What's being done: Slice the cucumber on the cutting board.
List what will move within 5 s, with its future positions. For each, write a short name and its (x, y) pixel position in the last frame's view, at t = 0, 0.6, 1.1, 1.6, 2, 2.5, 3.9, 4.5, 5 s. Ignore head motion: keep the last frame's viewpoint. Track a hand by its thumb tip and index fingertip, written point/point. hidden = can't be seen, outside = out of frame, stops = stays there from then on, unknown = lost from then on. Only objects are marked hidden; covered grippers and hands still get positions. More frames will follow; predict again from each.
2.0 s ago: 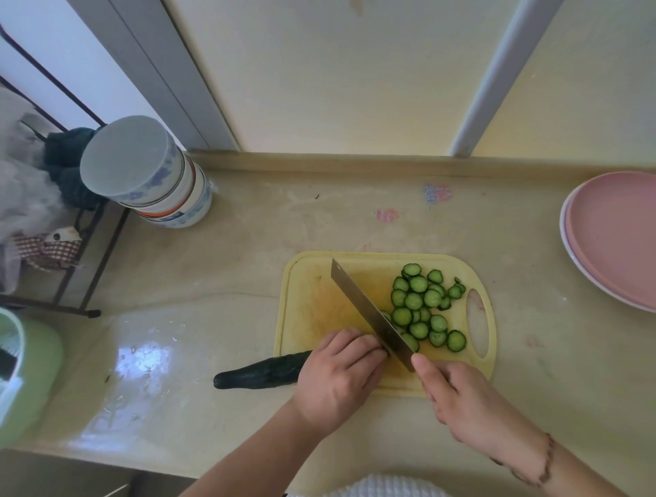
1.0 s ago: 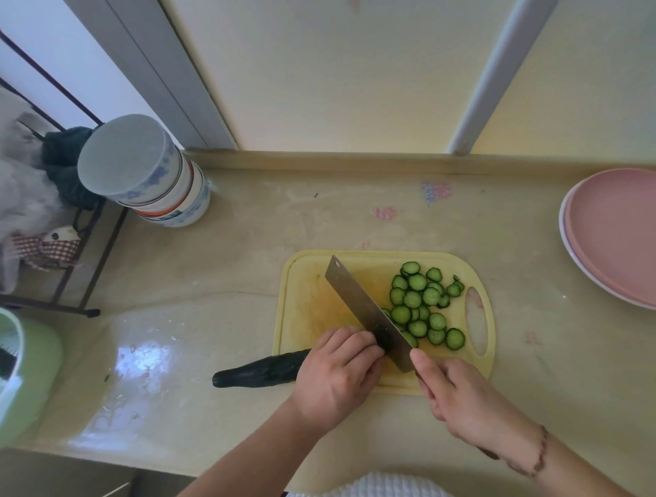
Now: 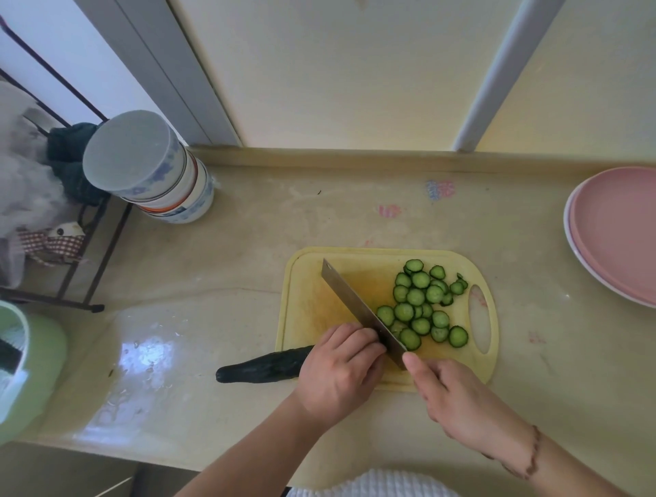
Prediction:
steel cleaver with wooden handle: (368, 317) (374, 320) (369, 316) (380, 295) (344, 273) (411, 306) (455, 313) (462, 332) (434, 302)
pile of cucumber slices: (425, 302) (425, 302) (425, 302) (425, 302) (425, 302) (425, 302) (423, 284) (419, 289) (418, 277)
left hand: (382, 350)/(379, 345) (378, 348)/(377, 348) (379, 347)/(376, 346) (376, 353)/(383, 352) (394, 305)/(404, 283) (370, 289)/(379, 273) (360, 363)/(350, 339) (361, 374)/(352, 352) (360, 375)/(353, 354)
right hand: (404, 354)/(432, 393) (416, 367)/(448, 401) (403, 350)/(427, 390) (409, 332)/(437, 366) (399, 326)/(418, 328) (441, 345)/(468, 357) (533, 306)/(532, 306) (533, 322)/(534, 318) (511, 301)/(509, 299)

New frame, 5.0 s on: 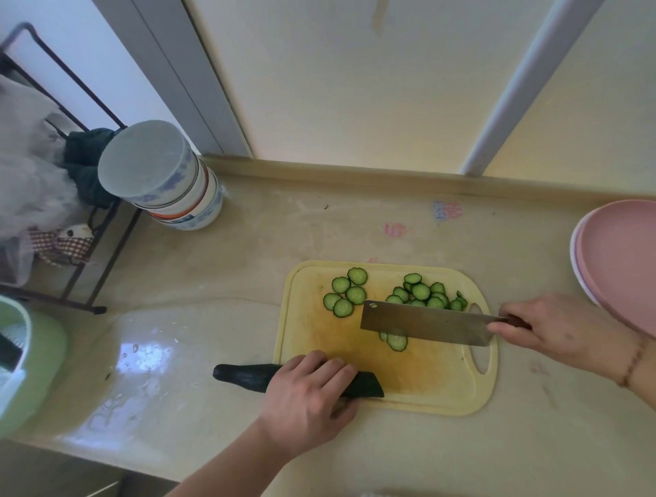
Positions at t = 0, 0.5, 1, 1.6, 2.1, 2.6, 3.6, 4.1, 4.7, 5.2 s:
steel cleaver with wooden handle: (436, 325) (431, 333) (410, 323) (412, 373) (421, 373) (418, 372) (417, 366) (404, 364) (414, 363) (401, 361)
dark green cucumber: (298, 380) (296, 382) (296, 384) (316, 387) stops
left hand: (357, 395)/(351, 373) (358, 396)/(352, 374) (360, 393)/(352, 373) (382, 390)/(397, 367) (377, 386)/(397, 367) (383, 381)/(394, 366) stops
right hand: (514, 331)/(512, 326) (496, 345)/(505, 335) (473, 334)/(484, 332) (459, 415)/(476, 434) (467, 421)/(494, 453) (471, 427)/(480, 443) (471, 421)/(483, 444) (450, 415)/(470, 446) (464, 415)/(483, 446) (446, 409)/(465, 439)

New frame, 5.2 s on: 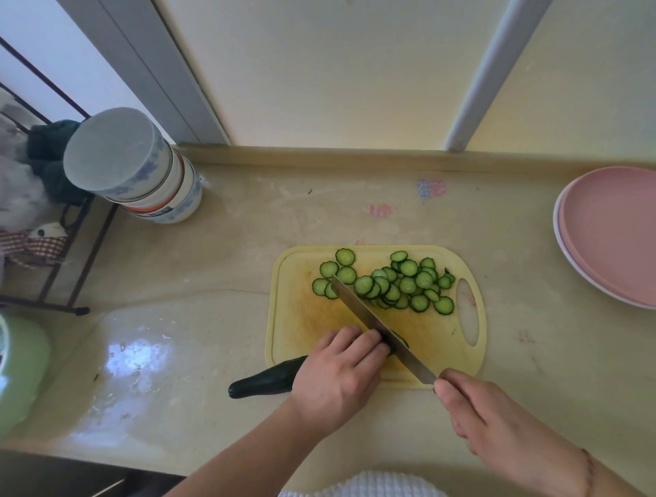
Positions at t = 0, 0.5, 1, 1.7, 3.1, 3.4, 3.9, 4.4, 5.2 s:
steel cleaver with wooden handle: (391, 340) (396, 335) (389, 334) (394, 339) (379, 313) (386, 313) (442, 319) (438, 327) (424, 358)
dark green cucumber: (306, 371) (304, 370) (303, 370) (301, 369) (296, 324) (296, 324) (296, 324) (299, 337) (303, 361)
left hand: (378, 358)/(385, 346) (378, 358)/(384, 346) (378, 357)/(383, 347) (376, 356)/(380, 345) (394, 330)/(399, 308) (361, 297)/(368, 285) (337, 276)/(345, 260) (350, 338)/(358, 317) (367, 353)/(373, 341)
right hand: (436, 383)/(456, 411) (447, 381)/(468, 405) (435, 380)/(457, 409) (447, 385)/(467, 414) (411, 356)/(438, 350) (416, 350)/(441, 349) (506, 368)/(520, 356) (509, 394)/(510, 411) (476, 400)/(503, 430)

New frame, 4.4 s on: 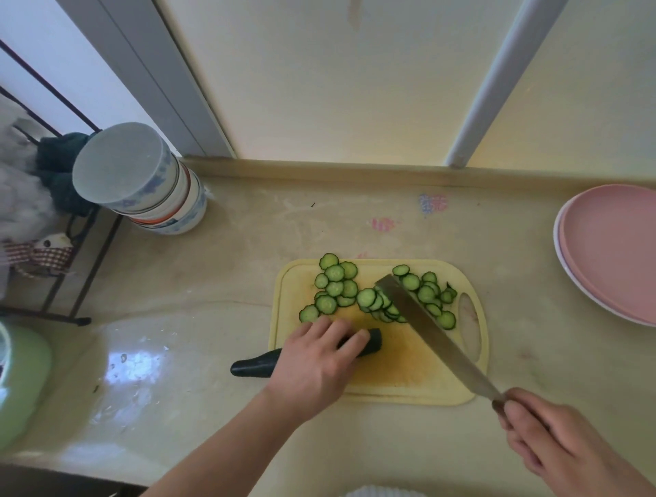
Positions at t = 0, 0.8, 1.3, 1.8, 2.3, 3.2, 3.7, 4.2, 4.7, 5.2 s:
steel cleaver with wooden handle: (441, 343) (427, 374) (412, 370) (419, 373) (408, 366) (405, 364) (397, 354) (402, 362) (399, 354) (404, 366)
dark green cucumber: (305, 355) (309, 380) (313, 394) (313, 387) (310, 385) (309, 383) (308, 386) (308, 387) stops
left hand: (352, 352)/(361, 331) (369, 368)/(375, 356) (366, 379)/(387, 368) (369, 374)/(383, 357) (370, 374)/(383, 358) (371, 371)/(381, 357) (373, 370)/(380, 355) (372, 370)/(380, 359) stops
right hand: (513, 414)/(514, 430) (480, 418)/(507, 449) (463, 417)/(486, 443) (483, 421)/(514, 443) (462, 404)/(494, 436) (462, 413)/(493, 440) (449, 394)/(480, 427) (460, 406)/(486, 436) (451, 392)/(478, 429) (463, 409)/(487, 440)

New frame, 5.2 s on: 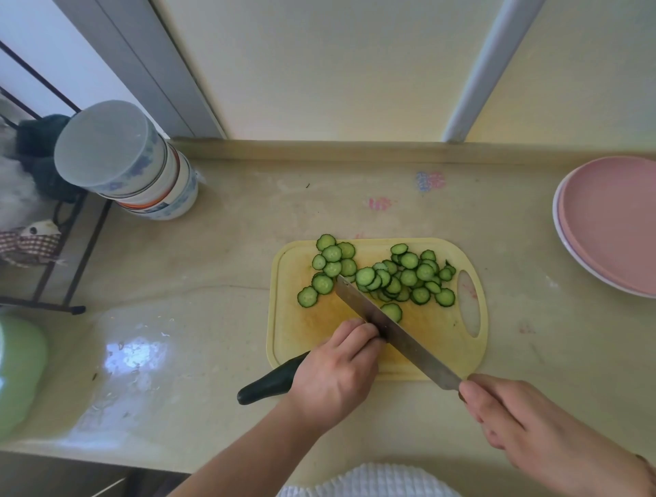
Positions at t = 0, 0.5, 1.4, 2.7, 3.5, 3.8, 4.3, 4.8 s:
steel cleaver with wooden handle: (404, 342) (389, 333) (397, 337) (397, 339) (397, 336) (401, 342) (383, 336) (395, 336)
right hand: (463, 381)/(487, 412) (437, 373)/(465, 407) (454, 380)/(481, 410) (452, 380)/(480, 413) (454, 377)/(479, 406) (461, 381)/(485, 415) (432, 373)/(456, 404) (454, 369)/(479, 398)

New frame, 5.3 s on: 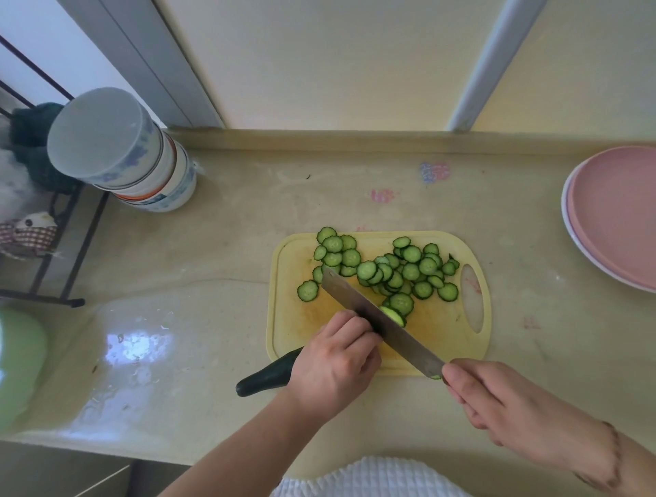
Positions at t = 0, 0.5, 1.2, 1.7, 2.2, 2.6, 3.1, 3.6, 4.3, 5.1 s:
steel cleaver with wooden handle: (388, 329) (390, 318) (381, 302) (384, 302) (417, 307) (475, 311) (516, 291) (514, 289) (428, 336) (414, 351)
dark green cucumber: (302, 362) (303, 362) (316, 364) (316, 364) (316, 364) (316, 364) (316, 364) (316, 364) (312, 362) (308, 363)
left hand: (372, 334)/(374, 340) (370, 336)/(373, 341) (387, 380)/(395, 376) (409, 316)/(414, 286) (374, 285)/(381, 273) (361, 286)/(366, 274) (422, 325)/(434, 324) (423, 326)/(441, 319) (359, 326)/(355, 321) (366, 346)/(375, 339)
right hand: (445, 367)/(471, 399) (444, 347)/(469, 377) (431, 347)/(459, 343) (425, 347)/(458, 344) (454, 353)/(487, 349) (542, 364)/(563, 359) (576, 351)/(594, 359) (578, 347)/(593, 356) (493, 381)/(519, 415) (476, 392)/(509, 411)

